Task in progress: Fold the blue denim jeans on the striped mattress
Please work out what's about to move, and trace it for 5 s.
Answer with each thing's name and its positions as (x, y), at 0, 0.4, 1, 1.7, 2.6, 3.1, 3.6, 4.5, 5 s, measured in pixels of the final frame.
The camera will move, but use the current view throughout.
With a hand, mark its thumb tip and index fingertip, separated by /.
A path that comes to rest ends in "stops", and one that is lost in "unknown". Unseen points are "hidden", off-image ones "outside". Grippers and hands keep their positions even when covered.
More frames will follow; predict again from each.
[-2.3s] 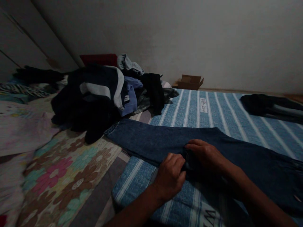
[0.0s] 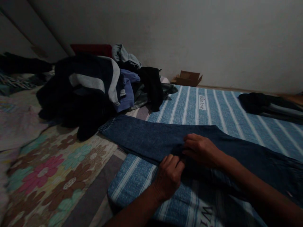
left hand: (181, 165)/(184, 168) (178, 166)/(179, 169) (173, 167)/(175, 172) (160, 165)/(163, 169) (143, 157)/(146, 160) (140, 158)/(145, 160) (139, 159)/(144, 160) (127, 149)/(129, 148) (119, 136)/(119, 135)
right hand: (184, 152)/(187, 154) (190, 168)/(188, 172) (192, 172)/(190, 178) (192, 174)/(188, 177) (193, 177)/(189, 178) (193, 178)/(189, 180) (193, 178)/(188, 179) (194, 179)/(187, 181) (192, 176)/(187, 179)

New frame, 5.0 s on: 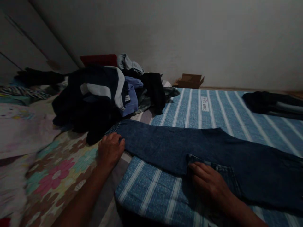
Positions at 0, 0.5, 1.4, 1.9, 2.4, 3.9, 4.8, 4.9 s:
left hand: (125, 139)/(125, 138) (191, 156)/(189, 157) (191, 155)/(190, 159) (192, 151)/(188, 161) (192, 153)/(188, 162) (185, 165)/(186, 168) (189, 176)/(188, 176) (189, 175)/(188, 175)
right hand: (197, 178)/(192, 181) (195, 176)/(191, 179) (195, 176)/(191, 179) (195, 175)/(192, 179) (195, 176)/(191, 176) (192, 157)/(192, 160) (190, 160)/(191, 160) (190, 160)/(191, 159)

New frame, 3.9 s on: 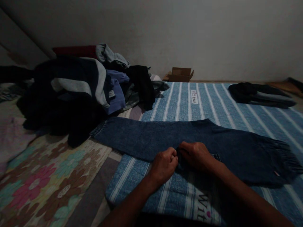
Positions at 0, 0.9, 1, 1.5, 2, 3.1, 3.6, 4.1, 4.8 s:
blue denim jeans: (197, 144) (198, 145) (197, 144) (196, 141) (196, 138) (196, 138) (195, 139) (195, 140) (193, 142)
left hand: (176, 159)/(176, 161) (179, 168)/(178, 168) (179, 167)/(178, 167) (176, 163)/(179, 164) (185, 162)/(189, 161) (183, 160)/(189, 150) (182, 162)/(188, 152) (182, 165)/(188, 153) (187, 170)/(190, 156)
right hand: (182, 150)/(182, 152) (180, 152)/(182, 153) (180, 152)/(181, 152) (178, 150)/(180, 149) (180, 147)/(179, 150) (191, 168)/(190, 149) (190, 170)/(189, 150) (190, 171)/(189, 150) (178, 152)/(172, 149)

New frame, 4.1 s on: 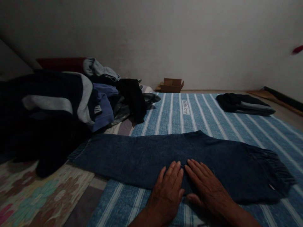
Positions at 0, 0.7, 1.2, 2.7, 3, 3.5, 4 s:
left hand: (179, 187)/(184, 172) (184, 194)/(186, 176) (183, 197)/(180, 176) (156, 189)/(153, 168) (160, 167)/(156, 153) (160, 153)/(158, 142) (155, 140)/(156, 140)
right hand: (188, 194)/(185, 169) (173, 174)/(166, 169) (177, 173)/(167, 166) (169, 197)/(163, 168) unknown

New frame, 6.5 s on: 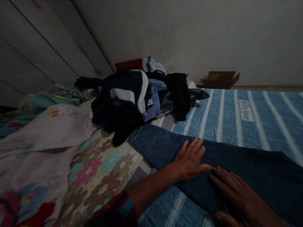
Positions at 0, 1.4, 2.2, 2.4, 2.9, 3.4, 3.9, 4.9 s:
blue denim jeans: (258, 183) (256, 182) (255, 180) (250, 176) (258, 174) (272, 181) (241, 166) (242, 168)
right hand: (218, 214)/(209, 181) (215, 212)/(207, 175) (215, 211)/(207, 172) (216, 213)/(207, 171) (216, 205)/(209, 165) unknown

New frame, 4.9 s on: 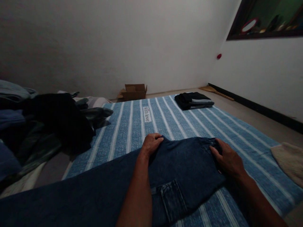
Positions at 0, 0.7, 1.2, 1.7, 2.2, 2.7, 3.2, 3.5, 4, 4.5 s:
left hand: (162, 139)/(165, 142) (159, 138)/(162, 138) stops
right hand: (211, 146)/(214, 139) (212, 147)/(215, 140) (212, 148)/(215, 140) (213, 144)/(217, 140) (202, 150)/(201, 143) (185, 164)/(185, 152) (173, 160)/(176, 145) (174, 161)/(177, 146) (174, 162)/(179, 146) (175, 159)/(182, 145)

